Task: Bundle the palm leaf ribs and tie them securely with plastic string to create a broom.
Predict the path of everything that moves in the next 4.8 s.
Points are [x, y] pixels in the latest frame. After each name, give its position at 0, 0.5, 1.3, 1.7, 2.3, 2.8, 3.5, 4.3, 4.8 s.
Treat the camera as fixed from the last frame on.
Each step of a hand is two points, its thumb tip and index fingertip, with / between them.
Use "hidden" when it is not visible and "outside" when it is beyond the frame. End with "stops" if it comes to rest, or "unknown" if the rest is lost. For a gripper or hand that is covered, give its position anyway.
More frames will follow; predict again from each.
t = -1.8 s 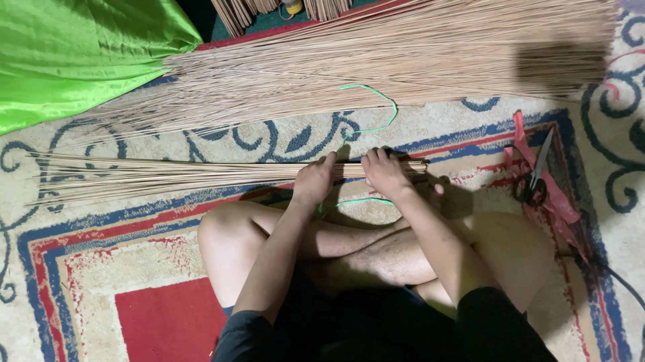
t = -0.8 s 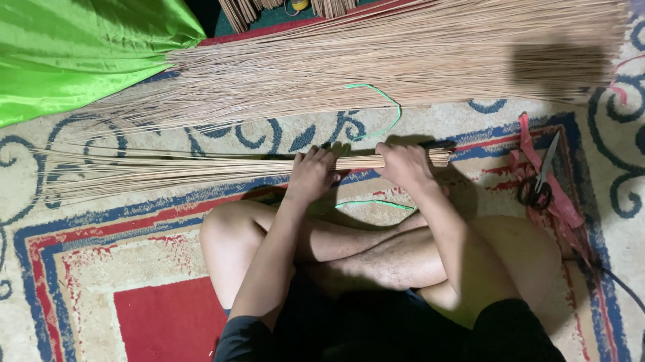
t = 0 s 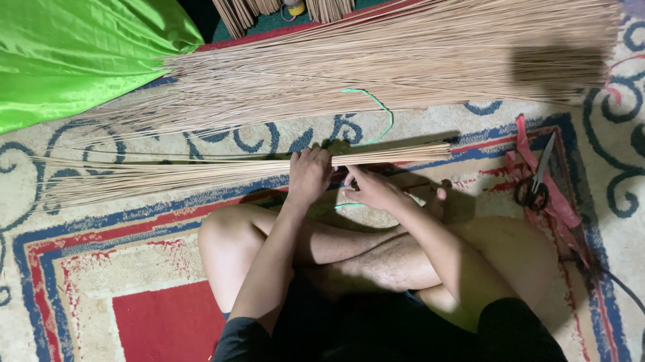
left hand: [334, 171]/[325, 163] [331, 173]/[327, 164] [331, 176]/[325, 164] [330, 174]/[324, 163] [328, 174]/[321, 164] [328, 173]/[323, 163] [314, 178]/[309, 164] [324, 176]/[332, 166] [313, 171]/[335, 155]
right hand: [347, 194]/[342, 163] [370, 186]/[365, 179] [405, 125]/[398, 112] [365, 169]/[359, 160] [367, 175]/[335, 152] [346, 172]/[345, 156] [353, 163]/[352, 165] [347, 161]/[346, 156] [347, 161]/[360, 169]

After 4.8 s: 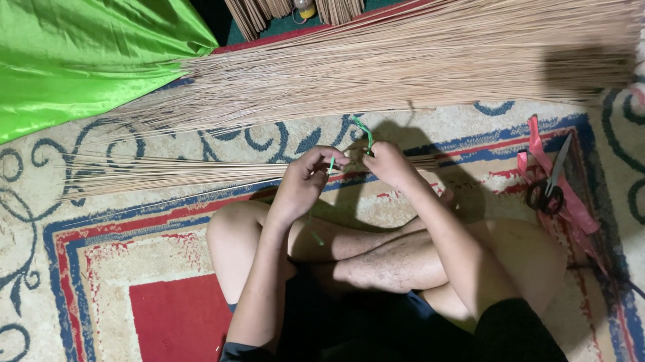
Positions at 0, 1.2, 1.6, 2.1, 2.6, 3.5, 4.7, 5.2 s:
green plastic string: [348, 161] [340, 158] [331, 156] [321, 155] [318, 145] [326, 134] [352, 157] [350, 156]
left hand: [322, 172]/[344, 155] [352, 161]/[354, 174] [341, 158]/[345, 172] [331, 148]/[340, 163] [309, 131]/[326, 149] [327, 127]/[336, 151] [347, 178]/[341, 168] [351, 174]/[345, 166]
right hand: [358, 162]/[370, 171] [373, 167]/[366, 143] [375, 178]/[372, 165] [383, 178]/[386, 180] [372, 184]/[380, 179] [370, 188]/[376, 185] [345, 173]/[349, 169] [351, 183]/[352, 166]

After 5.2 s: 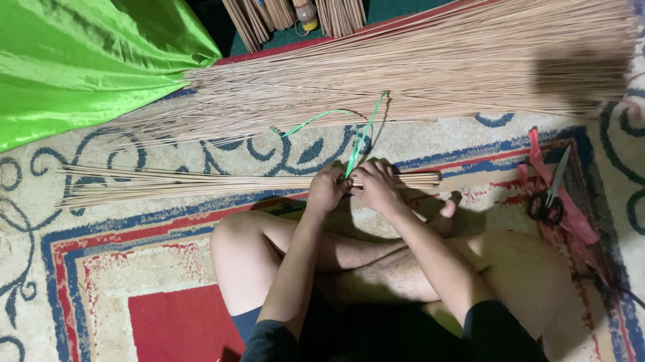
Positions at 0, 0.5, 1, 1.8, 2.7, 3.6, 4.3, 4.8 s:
green plastic string: [351, 165] [351, 165] [346, 184] [348, 186] [348, 189] [341, 184] stops
left hand: [351, 183]/[346, 175] [350, 176]/[348, 174] [343, 202]/[346, 208] [343, 205]/[336, 202] [345, 199]/[334, 182] [341, 184]/[332, 184] [338, 182]/[338, 180] [339, 180]/[333, 174]
right hand: [352, 192]/[353, 175] [349, 187]/[352, 178] [351, 184]/[355, 182] [350, 186]/[350, 182] [350, 190]/[350, 185] [341, 196]/[347, 183] [344, 197]/[344, 188] [347, 195]/[343, 190]

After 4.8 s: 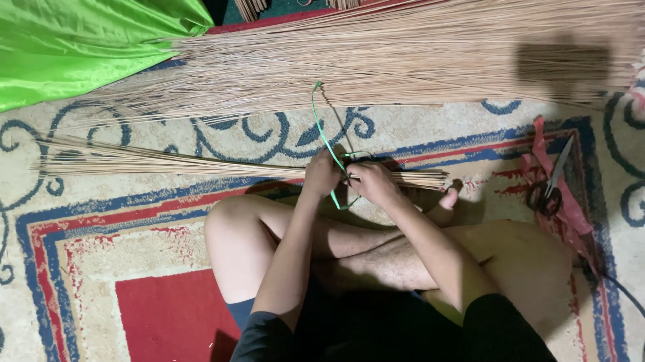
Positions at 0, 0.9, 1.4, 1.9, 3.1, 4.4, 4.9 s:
small bundle of palm leaf ribs: [247, 170] [249, 165] [251, 165] [255, 163] [252, 154] [256, 157] [256, 158]
green plastic string: [343, 171] [343, 172] [334, 171] [324, 145] [336, 134] [341, 140] [349, 148]
left hand: [342, 163]/[336, 157] [341, 146]/[342, 145] [331, 145]/[335, 152] [313, 127]/[329, 129] [340, 121]/[344, 142] [320, 127]/[318, 120] [341, 156]/[342, 157]
right hand: [350, 180]/[347, 174] [352, 174]/[358, 176] [352, 174]/[355, 173] [351, 167]/[355, 169] [349, 165]/[354, 161] [345, 164]/[351, 163] [355, 169]/[352, 158]

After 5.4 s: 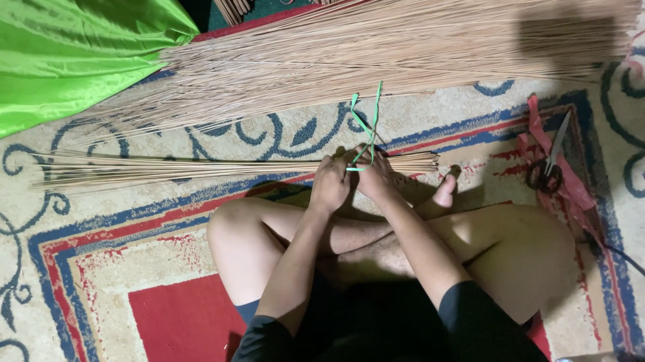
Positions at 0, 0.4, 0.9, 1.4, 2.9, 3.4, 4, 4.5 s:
small bundle of palm leaf ribs: [242, 168] [242, 169] [242, 167] [235, 174] [233, 176] [230, 177] [224, 173] [223, 174]
green plastic string: [358, 157] [350, 152] [349, 155] [364, 172] [354, 155] [352, 163] [348, 162] [327, 155]
left hand: [351, 167]/[350, 167] [338, 160]/[338, 165] [333, 178]/[322, 155] [336, 174]/[325, 166] [346, 181]/[338, 154] [336, 157]/[336, 157] [332, 153]/[335, 155] [330, 151]/[334, 154]
right hand: [358, 173]/[350, 158] [355, 178]/[352, 165] [343, 173]/[348, 162] [375, 179]/[378, 161] [374, 173]/[372, 158] [389, 180]/[385, 161] [388, 196]/[382, 197] [305, 195]/[307, 191]

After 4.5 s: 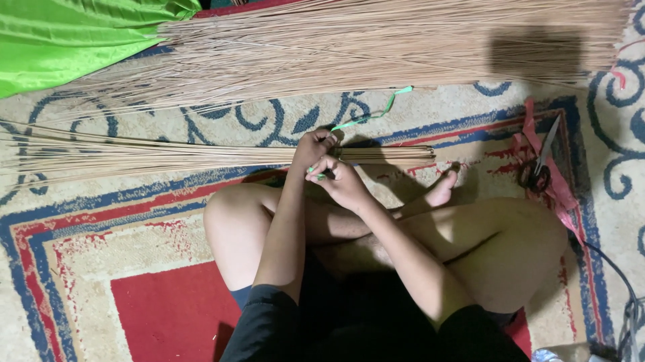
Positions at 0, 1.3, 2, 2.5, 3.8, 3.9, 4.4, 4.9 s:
small bundle of palm leaf ribs: [224, 157] [236, 157] [236, 157] [236, 157] [236, 157] [236, 157] [233, 157] [236, 151]
left hand: [333, 140]/[336, 143] [332, 136]/[339, 144] [321, 131]/[327, 140] [324, 132]/[332, 145] [324, 129]/[331, 140] [332, 132]/[336, 142] [338, 133]/[339, 147] [332, 134]/[335, 143]
right hand: [311, 180]/[313, 177] [347, 152]/[353, 152] [336, 154]/[334, 154] [346, 141]/[347, 145] [330, 137]/[331, 138] [337, 131]/[338, 131] [344, 161]/[347, 157] [345, 156]/[350, 151]

